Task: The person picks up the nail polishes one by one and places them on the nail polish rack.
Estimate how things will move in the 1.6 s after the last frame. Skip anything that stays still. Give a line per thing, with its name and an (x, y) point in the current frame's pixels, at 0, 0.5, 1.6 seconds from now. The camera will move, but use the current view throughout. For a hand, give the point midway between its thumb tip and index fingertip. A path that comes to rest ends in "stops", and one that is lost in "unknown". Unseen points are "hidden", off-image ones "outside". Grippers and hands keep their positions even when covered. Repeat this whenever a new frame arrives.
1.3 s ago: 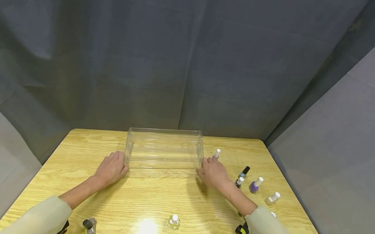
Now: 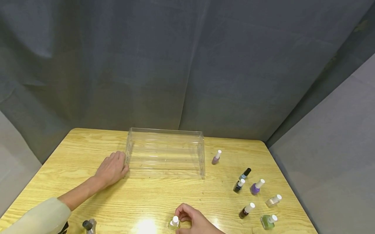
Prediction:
clear yellow nail polish with white cap: (174, 222) (174, 220) (168, 148)
right hand: (181, 219) (181, 217) (175, 146)

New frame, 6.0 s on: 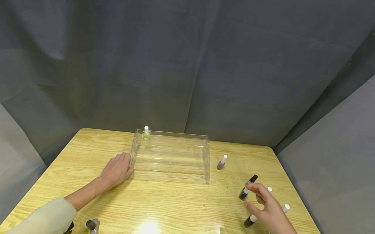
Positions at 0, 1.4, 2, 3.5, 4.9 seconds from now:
dark burgundy nail polish with white cap: (250, 221) (249, 220) (249, 220) (215, 158) (174, 128)
right hand: (248, 192) (251, 210) (251, 215) (219, 157) (179, 127)

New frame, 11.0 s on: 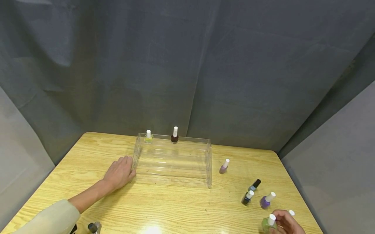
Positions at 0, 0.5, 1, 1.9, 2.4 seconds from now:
green nail polish with white cap: hidden (250, 190) (227, 158) (205, 138) (199, 140)

